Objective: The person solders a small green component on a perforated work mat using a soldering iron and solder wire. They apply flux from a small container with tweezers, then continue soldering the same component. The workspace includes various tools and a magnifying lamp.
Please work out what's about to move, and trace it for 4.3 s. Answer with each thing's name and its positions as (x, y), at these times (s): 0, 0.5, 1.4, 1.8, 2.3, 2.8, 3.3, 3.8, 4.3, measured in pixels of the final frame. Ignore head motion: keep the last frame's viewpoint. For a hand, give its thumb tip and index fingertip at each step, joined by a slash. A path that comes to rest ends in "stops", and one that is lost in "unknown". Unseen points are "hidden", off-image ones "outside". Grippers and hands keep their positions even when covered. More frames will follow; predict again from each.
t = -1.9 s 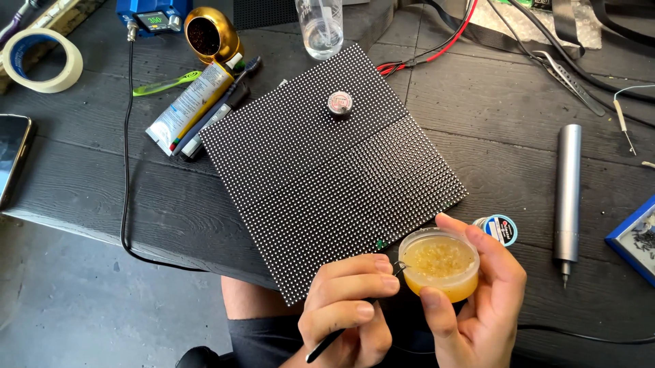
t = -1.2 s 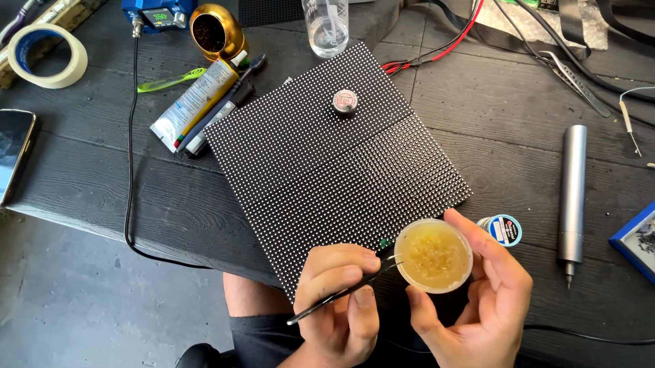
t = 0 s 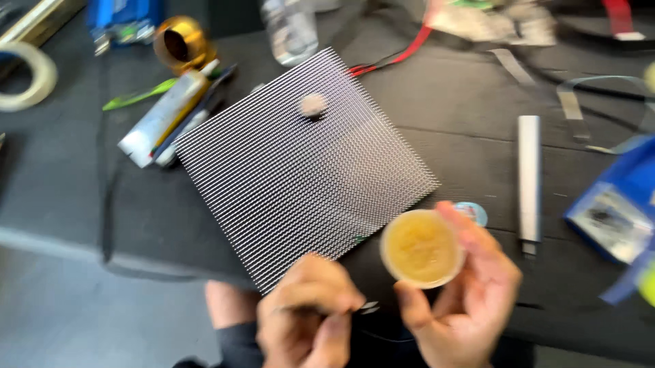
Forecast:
small plastic tub of yellow flux: (422, 248) outside (421, 328) (407, 293) (377, 292) (375, 292) (377, 292) (386, 277) (389, 275)
black tweezers: (322, 309) (337, 330) outside (362, 333) (312, 320) outside (326, 307) (362, 294) (366, 290)
left hand: (341, 311)/(347, 299) (445, 361)/(418, 354) outside/(371, 363) (378, 331)/(366, 318) (327, 324)/(312, 309) (371, 352)/(365, 345) (344, 299)/(346, 287) (372, 293)/(368, 282) (376, 287)/(373, 279)
right hand: (403, 288)/(470, 239) outside (393, 356)/(472, 325) (385, 323)/(455, 301) (363, 315)/(392, 256) (413, 311)/(396, 300) (471, 309)/(436, 303) (379, 304)/(412, 236) (382, 303)/(407, 245)

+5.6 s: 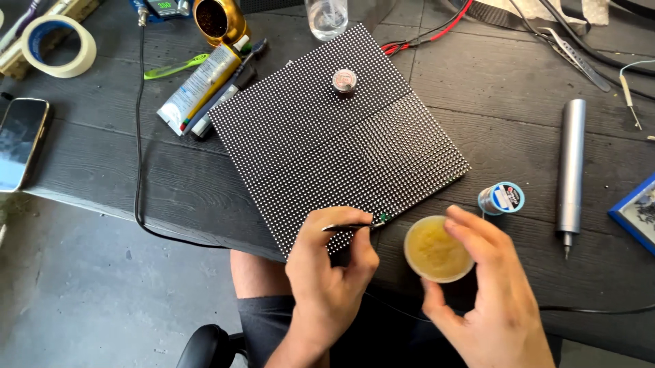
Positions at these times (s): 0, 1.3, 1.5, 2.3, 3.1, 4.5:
small plastic tub of yellow flux: (439, 248) (451, 232) stops
black tweezers: (350, 226) (358, 210) (359, 211) (341, 214) (338, 218) (385, 262)
left hand: (362, 230)/(358, 217) (367, 218)/(364, 205) (367, 219)/(364, 206) (348, 226)/(347, 210) (345, 224)/(344, 211) (409, 256)/(405, 243)
right hand: (430, 273)/(451, 224) (408, 296)/(446, 277) (350, 329)/(395, 328) outside/(371, 314) (417, 282)/(454, 239) (437, 255)/(480, 197)

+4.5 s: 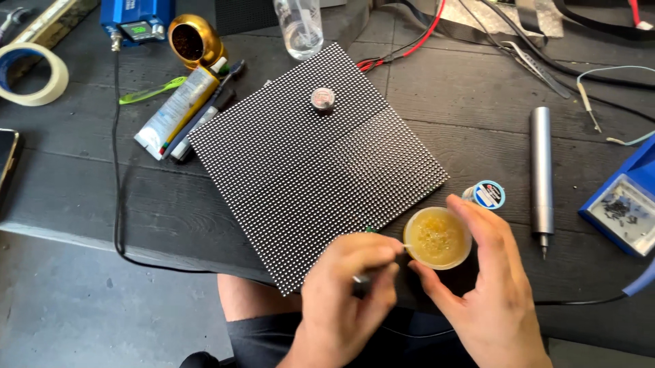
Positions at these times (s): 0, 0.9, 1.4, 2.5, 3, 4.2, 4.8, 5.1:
black tweezers: (368, 274) (416, 275) (412, 274) (407, 269) (407, 261) (366, 255) (327, 233) (324, 231)
left hand: (392, 266)/(387, 254) (421, 277)/(427, 256) (421, 278)/(424, 255) (418, 271)/(419, 252) (417, 267)/(415, 249) (383, 256)/(381, 241) (335, 242)/(333, 230) (331, 240)/(329, 228)
right hand: (421, 262)/(455, 203) (424, 268)/(461, 224) (425, 269)/(459, 226) (424, 267)/(454, 225) (421, 267)/(449, 222) (419, 264)/(445, 217) (352, 346)/(404, 349) (318, 337)/(377, 331)

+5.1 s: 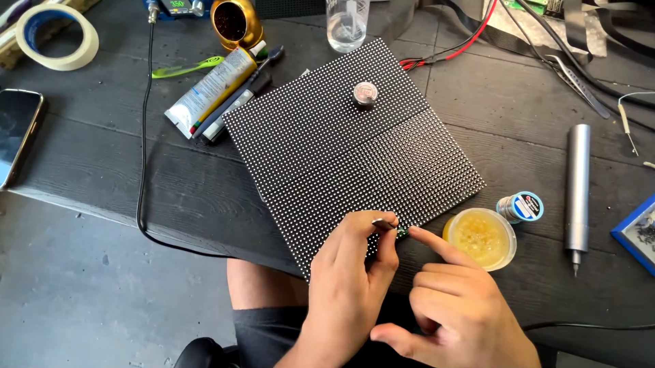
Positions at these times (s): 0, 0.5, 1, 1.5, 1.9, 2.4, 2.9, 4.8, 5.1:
small plastic tub of yellow flux: (480, 239) (480, 239) (480, 239) (480, 239) (480, 239) (480, 239) (484, 240) (110, 110) (111, 107)
black tweezers: (384, 224) (382, 222) (346, 227) (366, 234) (420, 249) (439, 242) (429, 255) (67, 114) (49, 137)
left hand: (389, 234)/(390, 221) (384, 235)/(384, 219) (347, 237)/(344, 221) (370, 247)/(367, 230) (446, 265)/(437, 255) (471, 263)/(469, 250) (485, 290)/(470, 274) (109, 141)/(43, 117) (33, 159)/(27, 138)
right hand: (375, 330)/(433, 329) outside/(417, 320) outside/(435, 332) outside/(519, 360) outside/(593, 358) outside/(579, 347) (499, 292)/(550, 244) unknown

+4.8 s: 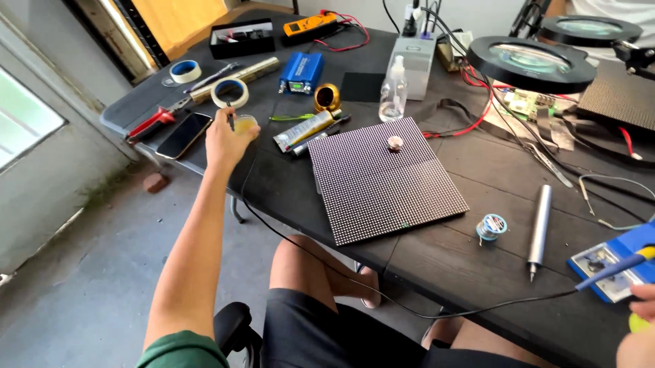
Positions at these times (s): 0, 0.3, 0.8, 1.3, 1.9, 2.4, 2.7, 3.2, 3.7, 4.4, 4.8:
black tweezers: (231, 120) (217, 129) (223, 138) (228, 145) stops
blue and yellow soldering iron: (626, 264) (626, 259) (642, 269) (538, 256) (358, 183) (372, 193) (378, 205) (392, 218) (396, 214) stops
small blue spool of solder wire: (491, 228) (491, 228) (491, 228) (491, 228) (491, 228) (485, 226) (472, 235) (464, 241) (461, 235) (458, 225) (458, 218)
left hand: (256, 128)/(232, 112) (221, 128)/(221, 120) (233, 136)/(230, 129) (419, 290)/(419, 275) (336, 193)/(333, 187) (354, 203)/(352, 198) (357, 214)/(355, 205) (365, 219)/(365, 220) (380, 217)/(369, 212) (383, 218)/(371, 209) (378, 216)/(369, 211)

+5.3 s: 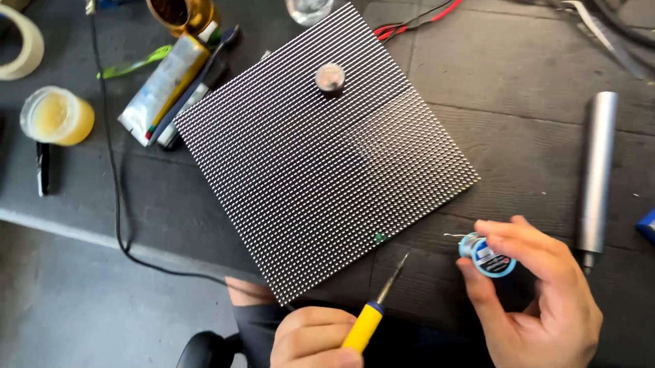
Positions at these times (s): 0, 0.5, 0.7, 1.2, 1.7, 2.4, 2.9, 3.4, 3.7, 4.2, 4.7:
blue and yellow soldering iron: (363, 327) (365, 296) (373, 298) (373, 298) (373, 299) (374, 301) (375, 302) (373, 301) (370, 304) (381, 306) (382, 304)
small blue spool of solder wire: (488, 256) (478, 238) stops
left hand: (355, 363)/(358, 351) (365, 318)/(383, 314) (380, 311)/(388, 314) (384, 309)/(389, 310) (382, 310)/(388, 313) (383, 310)/(390, 314) (379, 309)/(390, 314) (370, 312)/(387, 317) (378, 314)/(387, 319) (378, 312)/(393, 319) (380, 308)/(394, 318)
right hand: (468, 257)/(495, 243) (460, 252)/(466, 233) (436, 275)/(444, 245) (401, 285)/(412, 248) (397, 295)/(407, 253) stops

